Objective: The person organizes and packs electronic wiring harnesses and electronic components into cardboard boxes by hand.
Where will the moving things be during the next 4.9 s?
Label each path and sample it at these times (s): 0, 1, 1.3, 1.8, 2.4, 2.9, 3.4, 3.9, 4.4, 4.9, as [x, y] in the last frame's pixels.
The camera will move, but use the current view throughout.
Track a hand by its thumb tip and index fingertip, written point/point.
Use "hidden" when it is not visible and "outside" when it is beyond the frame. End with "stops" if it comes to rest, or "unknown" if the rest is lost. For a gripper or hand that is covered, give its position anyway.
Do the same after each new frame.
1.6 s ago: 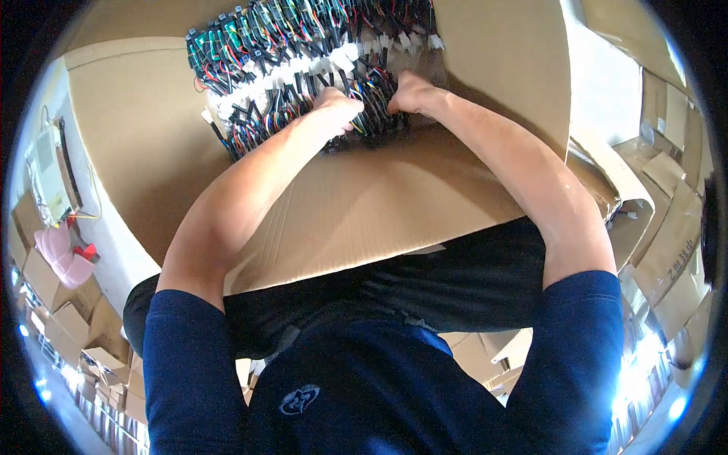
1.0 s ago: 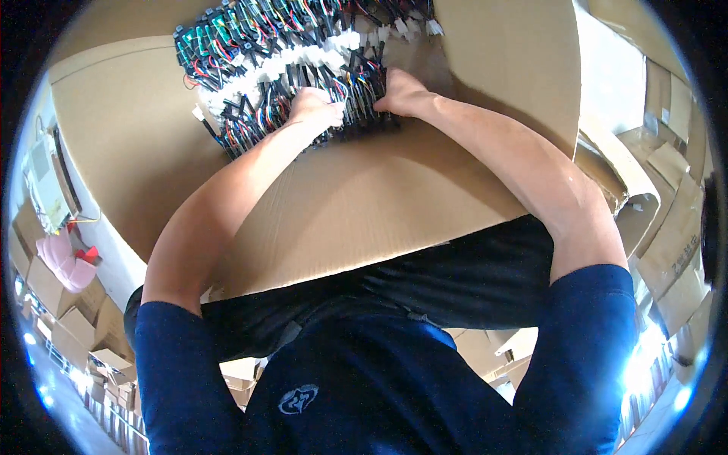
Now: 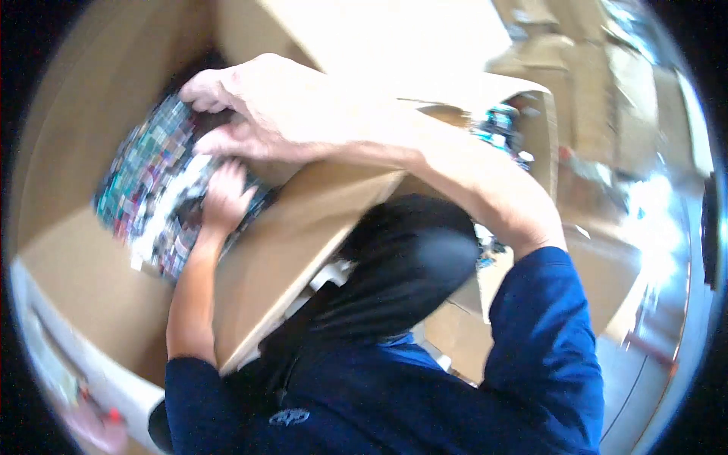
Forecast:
bunch of wired green circuit boards: hidden [478, 163] [476, 172] [602, 227] [483, 369] [409, 270] [384, 304] [413, 306] [348, 360] [325, 412]
left hand: [253, 191]/[240, 168] [224, 222]/[206, 192] [220, 225]/[202, 202] [244, 206]/[233, 180] [391, 340]/[468, 295] [353, 309]/[393, 275] [378, 342]/[355, 277] [411, 352]/[443, 329] [264, 385]/[293, 308] [224, 387]/[281, 295]
right hand: [204, 157]/[193, 98] [445, 179]/[472, 156] [484, 177]/[485, 165] [608, 243]/[617, 233] [553, 356]/[543, 374] [492, 263]/[469, 223] [397, 328]/[432, 240] [419, 299]/[408, 235] [377, 373]/[434, 317] [384, 444]/[444, 415]

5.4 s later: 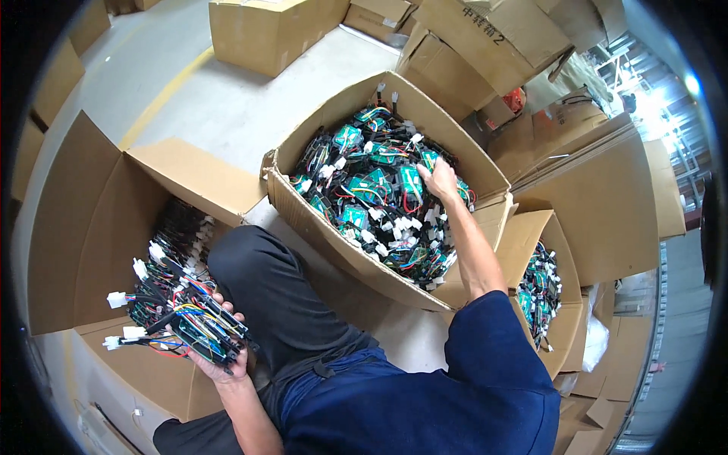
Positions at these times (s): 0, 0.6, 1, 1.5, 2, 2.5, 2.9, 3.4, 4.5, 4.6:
bunch of wired green circuit boards: [205, 324] [205, 336] [202, 339] [205, 335] [219, 352] [199, 350] [196, 351] [200, 348] [174, 247] [181, 250]
handful of wired green circuit boards: [419, 176] [405, 184] [429, 172] [391, 166] [227, 344] [206, 311] hidden hidden hidden hidden
left hand: [178, 343]/[201, 288] [174, 344]/[193, 297] [176, 350]/[195, 301] [172, 328]/[202, 294] [192, 328]/[193, 313] [171, 335]/[183, 298] [167, 340]/[171, 314] [157, 358]/[178, 319] [175, 259]/[180, 263] [182, 260]/[187, 265]
right hand: [423, 163]/[439, 159] [389, 190]/[413, 167] [437, 175]/[435, 165] [410, 191]/[392, 156] [222, 320]/[200, 319] [215, 334]/[201, 279] [203, 346]/[184, 305] [217, 353]/[200, 293] [182, 239]/[177, 218] [190, 240]/[185, 220]

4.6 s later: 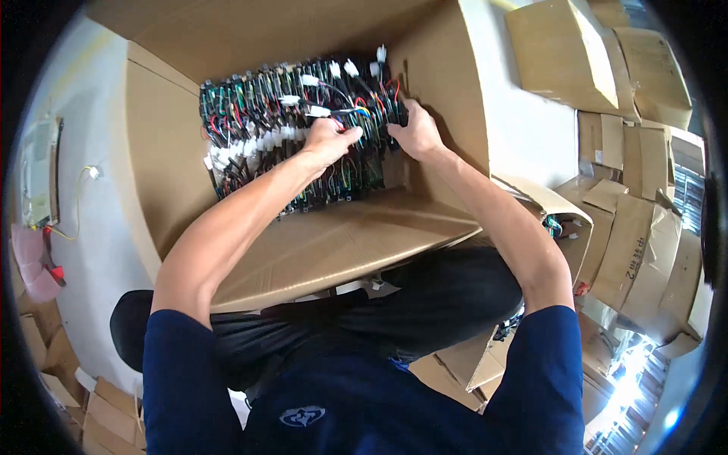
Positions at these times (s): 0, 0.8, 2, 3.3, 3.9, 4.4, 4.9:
bunch of wired green circuit boards: [369, 119] [383, 148] [396, 157] [383, 159] [401, 158] [391, 169] [390, 163]
left hand: [363, 130]/[357, 137] [371, 158]/[374, 164] [390, 145]/[379, 156] [390, 155]/[378, 161] [391, 144]/[391, 141] [378, 167]/[384, 148] [380, 183]/[387, 149]
right hand: [389, 128]/[402, 106] [372, 167]/[418, 132] [369, 198]/[383, 184] [388, 156]/[390, 158] [407, 141]/[402, 139] [403, 152]/[400, 148] [401, 150]/[400, 149]

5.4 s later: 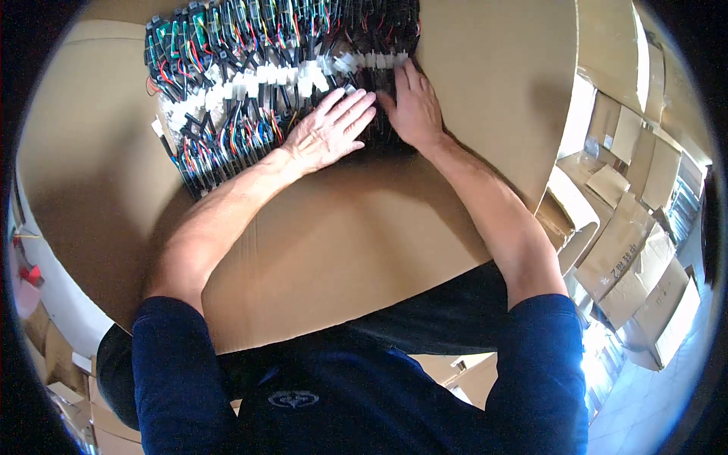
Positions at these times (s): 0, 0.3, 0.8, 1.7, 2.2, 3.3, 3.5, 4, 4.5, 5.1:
bunch of wired green circuit boards: hidden hidden hidden [542, 201] [540, 197] [594, 311] [571, 285] [562, 299] [519, 308] [449, 395]
wired green circuit board: hidden hidden hidden hidden hidden hidden hidden [510, 249] [566, 327] hidden
left hand: [361, 145]/[372, 109] [346, 146]/[352, 107] [313, 146]/[321, 99] [389, 257]/[412, 218] [389, 253]/[417, 220] [597, 349]/[599, 297] [601, 304]/[589, 287] [603, 332]/[589, 296] [564, 316]/[576, 302] [466, 431]/[517, 375]
right hand: [384, 97]/[400, 76] [368, 107]/[388, 77] [373, 96]/[378, 68] [541, 229]/[541, 228] [548, 195]/[553, 195] [598, 348]/[639, 314] [600, 321]/[619, 278] [481, 258]/[499, 252] [556, 351]/[570, 327] [574, 293]/[585, 278]

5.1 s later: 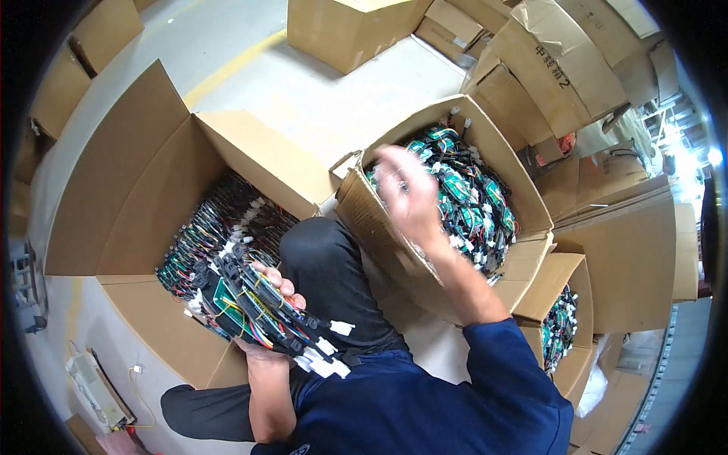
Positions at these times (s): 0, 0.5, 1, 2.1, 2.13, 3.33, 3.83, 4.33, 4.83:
bunch of wired green circuit boards: [245, 301] [251, 298] [250, 305] [241, 293] [240, 296] [255, 331] [172, 261] [183, 264] [182, 271]
wired green circuit board: hidden [417, 164] [419, 160] [262, 233] [260, 236] hidden hidden hidden hidden
left hand: [224, 301]/[256, 264] [214, 299]/[255, 263] [208, 308]/[250, 269] [191, 295]/[237, 252] [191, 299]/[233, 259] [216, 343]/[225, 344] [168, 273]/[171, 273] [173, 276]/[170, 284] [190, 282]/[178, 289]
right hand: [377, 175]/[381, 155] [425, 179]/[412, 152] [426, 167]/[420, 163] [308, 235]/[292, 191] [294, 245]/[280, 198] [276, 346]/[264, 300] [184, 260]/[182, 225] [187, 270]/[187, 246] [190, 264]/[186, 247]

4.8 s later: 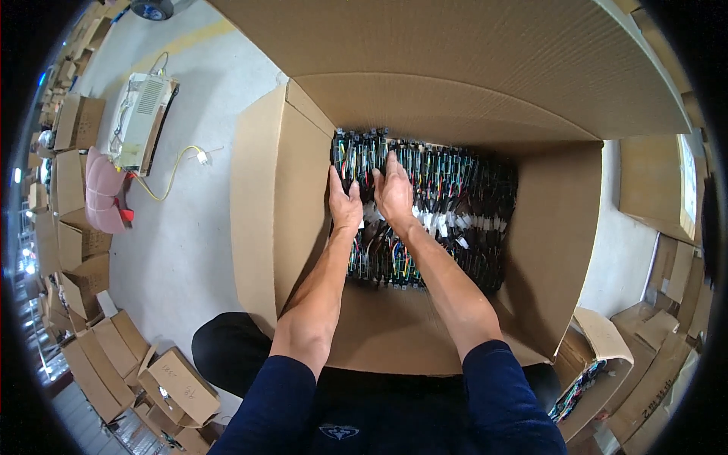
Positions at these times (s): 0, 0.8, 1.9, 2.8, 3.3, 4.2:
bunch of wired green circuit boards: [362, 162] [337, 148] [361, 157] stops
handful of wired green circuit boards: hidden hidden [611, 395] [611, 395] [589, 351] [619, 414]
left hand: [355, 179]/[334, 165] [338, 167]/[323, 153] [426, 294]/[423, 274] [430, 304]/[428, 282] [435, 306]/[433, 284] [577, 445]/[596, 422]
right hand: [381, 174]/[397, 154] [364, 169]/[371, 153] [594, 370]/[596, 365] [594, 407]/[599, 388] [575, 346]/[595, 331] [618, 418]/[620, 404]

